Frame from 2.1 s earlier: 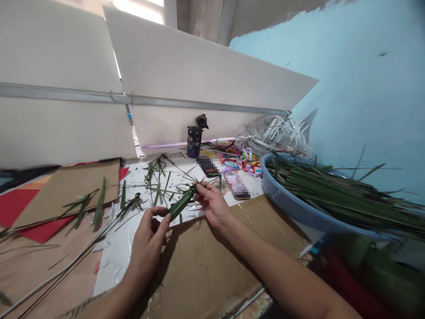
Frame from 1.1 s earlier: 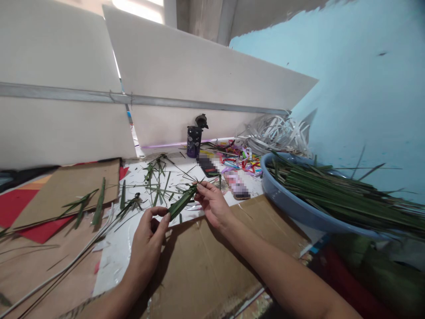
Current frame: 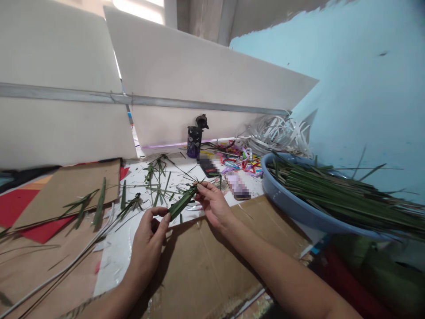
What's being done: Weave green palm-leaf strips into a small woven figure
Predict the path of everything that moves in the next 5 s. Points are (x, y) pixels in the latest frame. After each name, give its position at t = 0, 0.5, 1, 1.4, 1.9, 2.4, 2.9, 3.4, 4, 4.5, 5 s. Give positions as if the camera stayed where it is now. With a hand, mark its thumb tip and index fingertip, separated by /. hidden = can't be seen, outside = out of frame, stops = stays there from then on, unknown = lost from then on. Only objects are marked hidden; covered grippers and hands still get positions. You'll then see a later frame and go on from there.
green woven palm-leaf figure: (183, 201) (183, 201) (183, 201) (181, 208) (177, 218) (176, 226) (179, 229) (176, 229) (174, 228) (169, 223) (168, 223)
left hand: (169, 213)/(166, 214) (168, 213)/(166, 214) (168, 214)/(166, 214) (167, 209)/(171, 207) (176, 210)/(179, 207) (178, 213)/(176, 215) (173, 220)/(177, 223) (178, 212)/(179, 215) (183, 214)/(181, 212) (176, 209)/(176, 208) (175, 209)/(174, 211)
right hand: (197, 185)/(198, 185) (197, 186)/(198, 185) (197, 186)/(197, 185) (195, 188)/(195, 188) (188, 198)/(188, 195) (184, 201)/(188, 201) (185, 199)/(189, 200) (184, 199)/(187, 200) (182, 202)/(183, 199) (178, 207)/(181, 210) (176, 211)/(182, 214)

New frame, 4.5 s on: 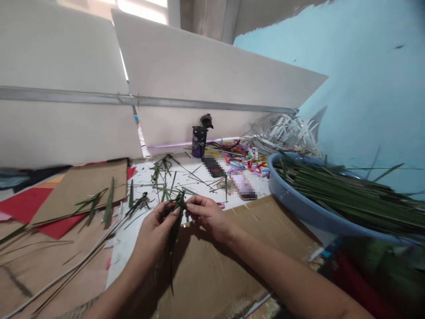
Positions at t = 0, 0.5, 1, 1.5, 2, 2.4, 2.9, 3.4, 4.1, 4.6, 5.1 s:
green woven palm-leaf figure: (177, 222) (175, 221) (178, 222) (183, 228) (182, 228) (183, 228) (183, 228) (182, 226) (184, 230) (185, 227) (187, 225)
left hand: (184, 208)/(183, 207) (183, 207)/(181, 210) (190, 208)/(182, 208) (192, 213)/(183, 212) (188, 210)/(180, 211) (188, 209)/(180, 214) (187, 209)/(179, 214) (183, 209)/(177, 215) (181, 209)/(176, 214) (182, 207)/(177, 211) (181, 207)/(178, 210)

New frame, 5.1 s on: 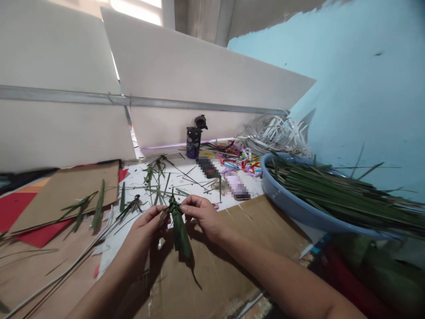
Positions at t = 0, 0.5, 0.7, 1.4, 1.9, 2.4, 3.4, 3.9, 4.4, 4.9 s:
green woven palm-leaf figure: (179, 229) (178, 229) (177, 228) (177, 230) (177, 232) (175, 218) (181, 243) (178, 237) stops
left hand: (173, 210)/(171, 214) (174, 211)/(169, 215) (176, 211)/(172, 214) (175, 212)/(173, 206) (176, 213)/(172, 209) (171, 209)/(163, 207) (188, 224)/(183, 220) (179, 214)/(171, 213) stops
right hand: (178, 209)/(184, 211) (179, 211)/(185, 211) (178, 209)/(184, 211) (178, 208)/(184, 212) (178, 209)/(181, 207) (172, 224)/(178, 212) (179, 211)/(182, 207) (178, 221)/(176, 215) (180, 212)/(182, 211) (179, 213)/(182, 211)

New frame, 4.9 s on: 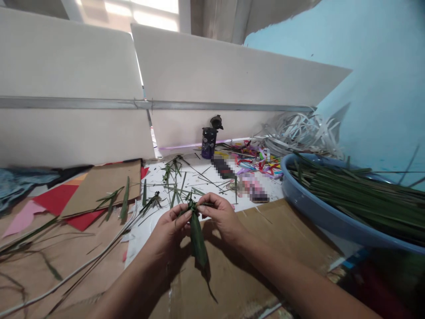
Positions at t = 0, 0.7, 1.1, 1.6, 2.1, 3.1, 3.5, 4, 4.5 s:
green woven palm-leaf figure: (197, 234) (197, 235) (198, 238) (196, 233) (198, 234) (198, 236) (199, 234) (194, 222) (191, 213)
left hand: (197, 212)/(190, 208) (199, 213)/(190, 206) (201, 216)/(195, 209) (198, 215)/(193, 213) (200, 211)/(201, 214) (198, 212)/(197, 213) (199, 212)/(196, 212) (187, 201)/(183, 201) (182, 198)/(181, 194)
right hand: (197, 209)/(199, 208) (196, 209)/(200, 208) (195, 211)/(199, 210) (196, 211)/(196, 204) (194, 212)/(197, 208) (194, 212)/(195, 207) (193, 211)/(196, 206) (194, 208)/(197, 206) (190, 218)/(196, 214)

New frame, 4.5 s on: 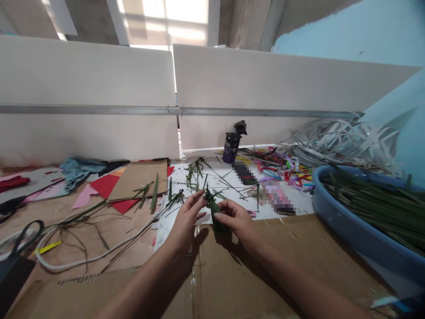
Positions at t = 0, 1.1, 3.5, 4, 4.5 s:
green woven palm-leaf figure: (214, 211) (211, 203) (217, 199) (218, 200) (219, 191)
left hand: (207, 196)/(205, 192) (214, 203)/(203, 201) unknown
right hand: (213, 215)/(218, 213) (211, 215)/(216, 215) (215, 206)/(223, 210) (216, 207)/(224, 209) (215, 194)/(222, 195)

